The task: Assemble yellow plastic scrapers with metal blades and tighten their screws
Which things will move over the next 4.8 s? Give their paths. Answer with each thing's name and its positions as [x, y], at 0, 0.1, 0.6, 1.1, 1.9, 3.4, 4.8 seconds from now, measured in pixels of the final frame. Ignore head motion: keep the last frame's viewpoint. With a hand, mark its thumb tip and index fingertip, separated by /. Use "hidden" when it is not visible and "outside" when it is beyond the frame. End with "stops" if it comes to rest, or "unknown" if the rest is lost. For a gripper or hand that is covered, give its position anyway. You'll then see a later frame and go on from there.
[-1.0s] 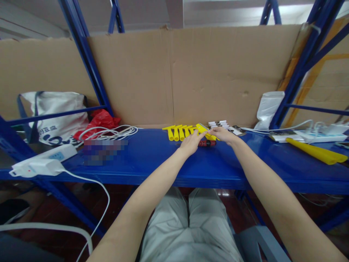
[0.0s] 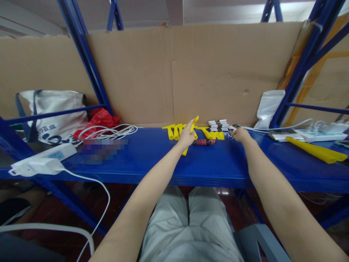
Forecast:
yellow plastic scraper: [191, 133] [191, 133] [191, 134] [195, 140] [196, 143] [197, 142] [188, 141]
left hand: [193, 132]/[195, 118] [193, 132]/[195, 118] [194, 133]/[194, 120] [199, 136]/[197, 125] [203, 140]/[203, 130] [204, 137]/[203, 125] [191, 132]/[185, 123]
right hand: [232, 134]/[230, 135] [233, 136]/[231, 137] [232, 138]/[229, 139] [214, 126]/[215, 124] [204, 130]/[207, 127] [203, 125]/[204, 124] [207, 147]/[212, 147]

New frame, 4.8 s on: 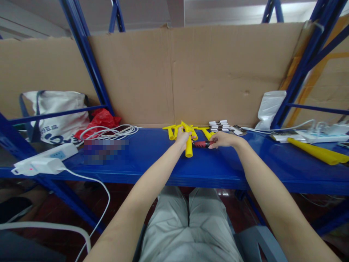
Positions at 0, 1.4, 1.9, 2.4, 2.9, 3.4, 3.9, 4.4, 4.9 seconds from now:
red and black screwdriver: [203, 144] [227, 121] [225, 122] [225, 121] [226, 121] [226, 121] [226, 121] [222, 121] [219, 121]
left hand: [192, 133]/[185, 124] [197, 138]/[194, 130] [197, 141]/[195, 132] stops
right hand: [207, 148]/[212, 147] [245, 105]/[243, 116] [242, 105]/[239, 116] [241, 105]/[240, 116] [242, 106]/[241, 116] [242, 106]/[241, 116] [243, 105]/[241, 116] [239, 105]/[237, 113] [227, 108]/[230, 110]

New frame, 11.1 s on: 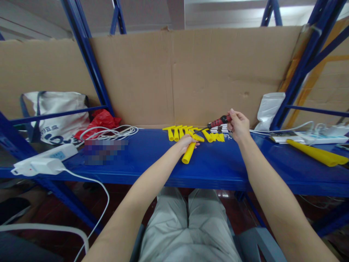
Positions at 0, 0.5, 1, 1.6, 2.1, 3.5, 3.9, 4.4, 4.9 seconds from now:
red and black screwdriver: [218, 122] [216, 120] [218, 121] [219, 123] [218, 120] [219, 121] [219, 121] [224, 119] [219, 127]
left hand: [196, 142]/[199, 136] [196, 142]/[198, 137] [197, 143]/[199, 136] [197, 143]/[199, 136] [198, 142]/[198, 136] [198, 143]/[197, 136] [198, 143]/[199, 137] [199, 139]/[198, 132] [191, 134]/[189, 128]
right hand: [231, 109]/[229, 115] [229, 110]/[228, 113] [228, 108]/[233, 115] [228, 109]/[231, 115] [230, 109]/[229, 115] [227, 111]/[228, 114] [228, 109]/[230, 114] [238, 106]/[237, 114] [227, 111]/[231, 119]

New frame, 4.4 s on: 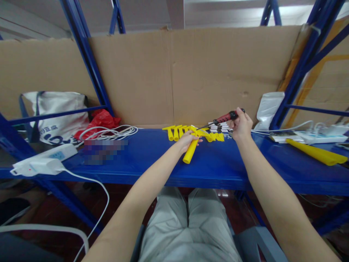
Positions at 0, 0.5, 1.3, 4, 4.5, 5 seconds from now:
yellow plastic scraper: [194, 144] [188, 141] [188, 139] [188, 142] [188, 143] [183, 133]
red and black screwdriver: [224, 119] [219, 127] [202, 144] stops
black and white card sleeve: [238, 132] [238, 132] [238, 132] [242, 122] [229, 115] [204, 123]
left hand: [199, 139]/[197, 132] [191, 133]/[189, 128] [188, 133]/[184, 124] [189, 135]/[189, 129] [190, 137]/[188, 137] [181, 126]/[180, 128]
right hand: [238, 105]/[236, 113] [227, 110]/[231, 119] [208, 141]/[211, 143] [244, 125]/[249, 120] [234, 118]/[240, 114] [211, 126]/[214, 125]

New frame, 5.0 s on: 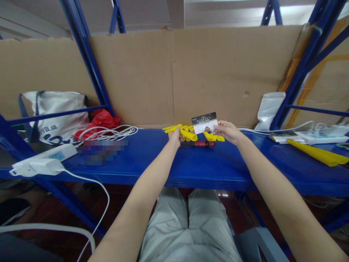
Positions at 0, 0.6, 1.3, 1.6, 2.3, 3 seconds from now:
yellow plastic scraper: [183, 133] [173, 130] [186, 130] [199, 138] [206, 141] [203, 141]
black and white card sleeve: [204, 123] [204, 130] [199, 128] [195, 127] [199, 122] [192, 131]
left hand: [181, 127]/[180, 128] [168, 126]/[169, 126] [182, 124]/[183, 126] unknown
right hand: [211, 126]/[214, 126] [210, 130]/[214, 129] [204, 129]/[209, 129] [201, 129]/[206, 129] [206, 124]/[210, 125] [201, 134]/[202, 131]

